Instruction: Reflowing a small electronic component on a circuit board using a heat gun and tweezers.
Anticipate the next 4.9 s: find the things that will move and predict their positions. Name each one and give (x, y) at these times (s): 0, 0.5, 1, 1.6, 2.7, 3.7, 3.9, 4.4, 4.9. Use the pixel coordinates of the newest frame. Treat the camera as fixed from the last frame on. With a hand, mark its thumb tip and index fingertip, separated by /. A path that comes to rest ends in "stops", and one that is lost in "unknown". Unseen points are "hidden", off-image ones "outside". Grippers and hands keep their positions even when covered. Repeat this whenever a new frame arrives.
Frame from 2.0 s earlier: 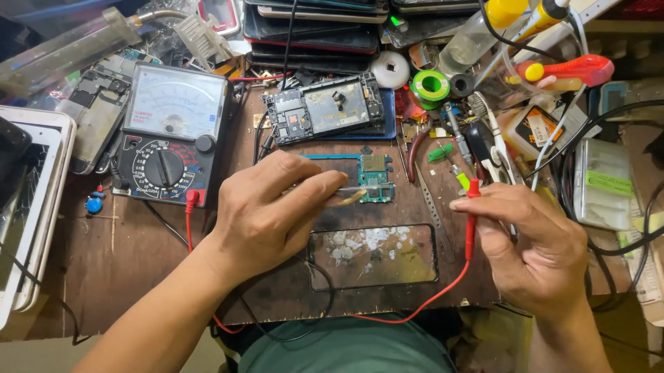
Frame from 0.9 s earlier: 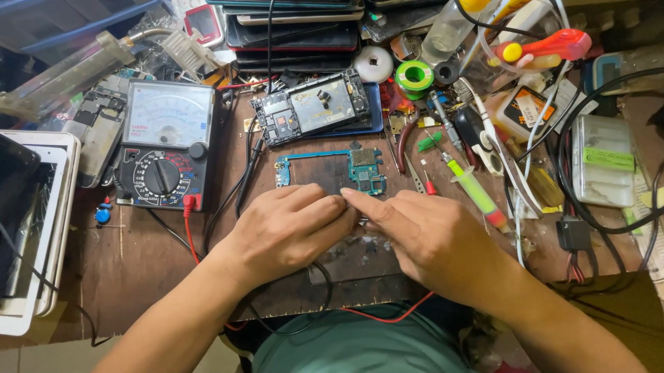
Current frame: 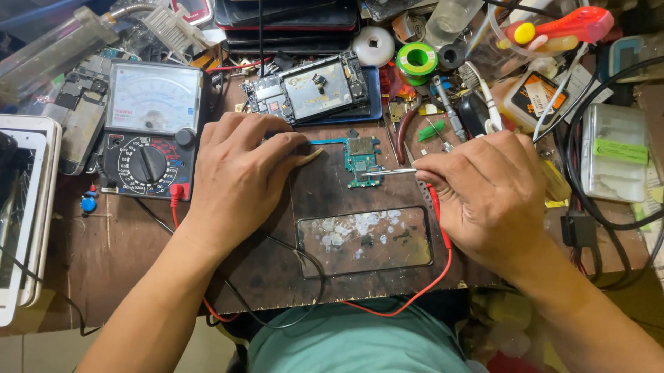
metal tweezers: (403, 171) (393, 164) (390, 168) (392, 176) (397, 173) (393, 165) (387, 169) stops
right hand: (419, 162)/(422, 166) (408, 158)/(414, 158) (409, 161)/(414, 162) (407, 168)/(414, 168) (408, 170)/(414, 167) (415, 160)/(424, 160) (407, 164)/(415, 162) stops

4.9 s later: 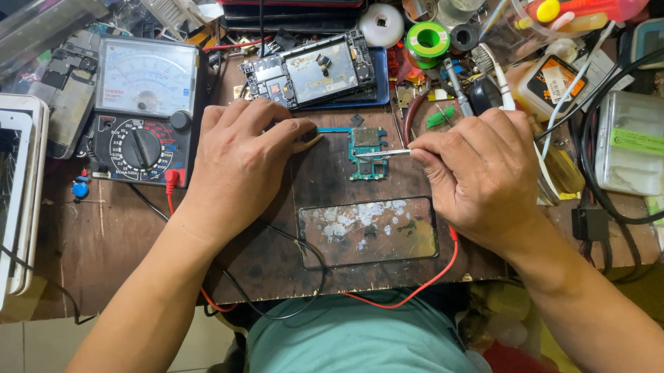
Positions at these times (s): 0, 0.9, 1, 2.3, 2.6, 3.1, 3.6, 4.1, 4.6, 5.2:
metal tweezers: (396, 152) (400, 154) (403, 148) (467, 170) (467, 170) (467, 170) (467, 170) (288, 132) (264, 149) (285, 136)
green and red flux syringe: hidden hidden hidden (473, 156) (496, 155) (513, 157) (515, 176) (372, 156) (411, 149) (409, 88)
left hand: (300, 125)/(308, 130) (296, 125)/(307, 131) (298, 126)/(308, 130) (301, 129)/(305, 133) (302, 126)/(303, 137) (313, 132)/(308, 123) (317, 141)/(321, 122) (341, 216)/(352, 228) (236, 174)/(220, 176) (305, 138)/(277, 126)
right hand: (414, 147)/(420, 148) (416, 149)/(422, 150) (423, 146)/(429, 140) (452, 164)/(457, 127) (472, 151)/(483, 130) (473, 172)/(505, 159) (492, 179)/(505, 173) (320, 173)/(357, 171) (430, 106)/(404, 140) (477, 12)/(450, 42)

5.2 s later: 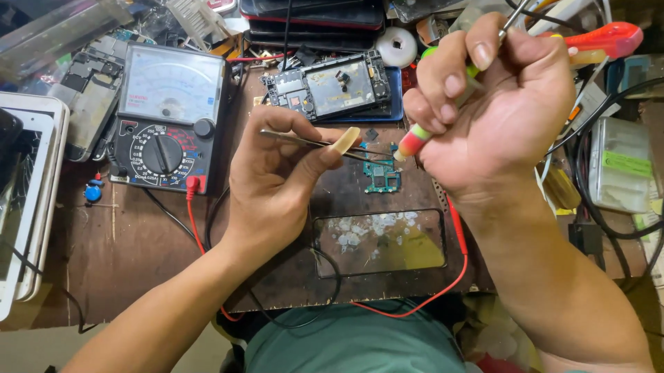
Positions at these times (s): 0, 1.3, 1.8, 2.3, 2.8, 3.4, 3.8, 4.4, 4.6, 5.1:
metal tweezers: (324, 146) (320, 139) (318, 139) (320, 140) (325, 145) (340, 151) (337, 151) (341, 158) stops
green and red flux syringe: (441, 106) (436, 109) (434, 110) (433, 112) (488, 109) (494, 113) (486, 114) stops
left hand: (336, 149)/(310, 137) (327, 138)/(295, 129) (325, 138)/(294, 129) (329, 140)/(297, 132) (329, 143)/(304, 135) (339, 151)/(314, 142) (337, 150)/(312, 141) (343, 159)/(319, 150) stops
right hand: (510, 42)/(483, 67) (502, 49)/(479, 80) (499, 47)/(474, 80) (494, 51)/(474, 79) (609, 33)/(539, 78) (587, 46)/(534, 84) (580, 44)/(531, 84) stops

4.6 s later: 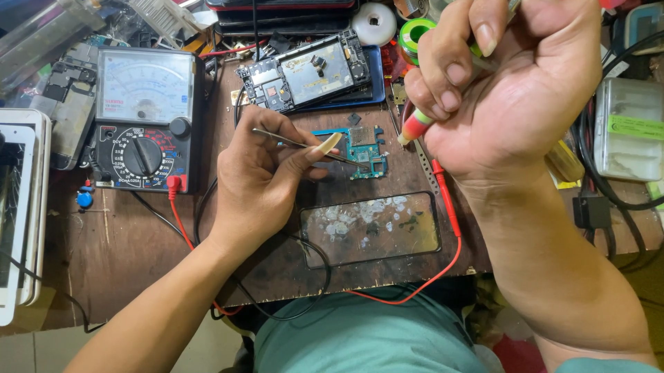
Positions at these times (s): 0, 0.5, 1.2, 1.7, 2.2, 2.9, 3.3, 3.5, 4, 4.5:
metal tweezers: (309, 148) (306, 148) (308, 162) (307, 162) (309, 162) (309, 160) (308, 162) (306, 160) (308, 160) (301, 157)
green and red flux syringe: (448, 87) (449, 85) (450, 84) (447, 85) (448, 85) (448, 83) (454, 82) (454, 81) (449, 84) (565, 64)
left hand: (320, 148)/(293, 142) (320, 151)/(293, 145) (320, 161)/(301, 158) (318, 160)/(299, 158) (318, 161)/(302, 159) (313, 161)/(299, 157) (319, 160)/(300, 157) (316, 159)/(299, 156) (319, 159)/(302, 156) (316, 159)/(294, 149)
right hand: (532, 2)/(490, 48) (535, 1)/(492, 47) outside/(493, 45) (534, 5)/(492, 47) (537, 2)/(492, 47) outside/(495, 46) (537, 2)/(493, 47) (537, 6)/(495, 46) (531, 6)/(490, 45) outside

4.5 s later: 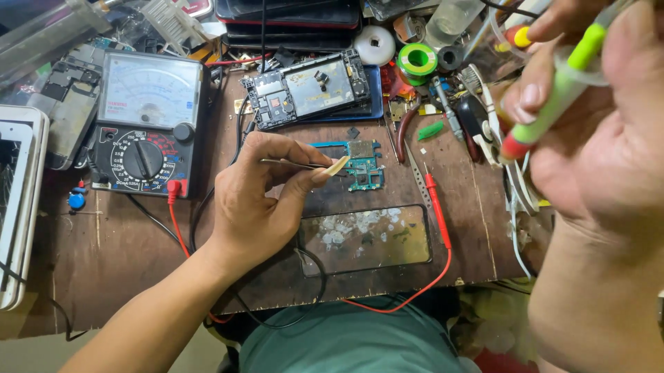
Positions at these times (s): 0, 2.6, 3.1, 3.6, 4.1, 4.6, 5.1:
metal tweezers: (306, 167) (296, 148) (306, 152) (307, 149) (309, 150) stops
green and red flux syringe: (555, 97) (453, 179) stops
dark gray heat gun: hidden hidden (497, 119) (499, 108) (508, 110) stops
left hand: (320, 170)/(300, 159) (302, 149)/(289, 142) (310, 154)/(302, 148) (313, 150)/(299, 138) (316, 151)/(304, 140) (317, 155)/(306, 142) (319, 156)/(308, 144)

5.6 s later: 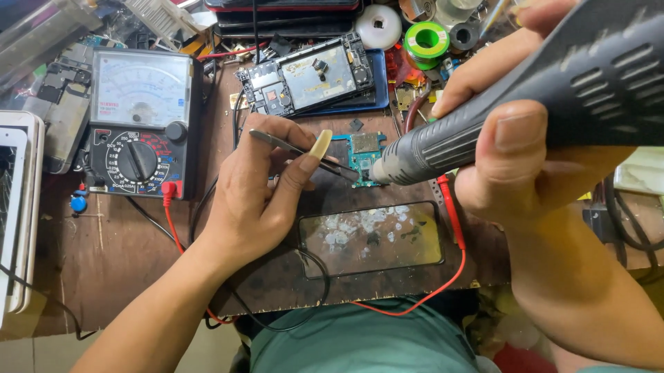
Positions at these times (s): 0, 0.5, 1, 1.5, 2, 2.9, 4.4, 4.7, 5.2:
dark gray heat gun: (519, 106) (514, 105) (510, 106) (507, 109) (507, 106) (529, 96) (505, 105) (500, 110) (493, 114)
right hand: (499, 109)/(473, 125) (511, 81)/(491, 55) (509, 82)/(475, 130) (504, 89)/(477, 106) (502, 80)/(483, 92) (520, 78)/(516, 47) (530, 78)/(460, 102) (524, 83)/(473, 129) (539, 90)/(475, 131)

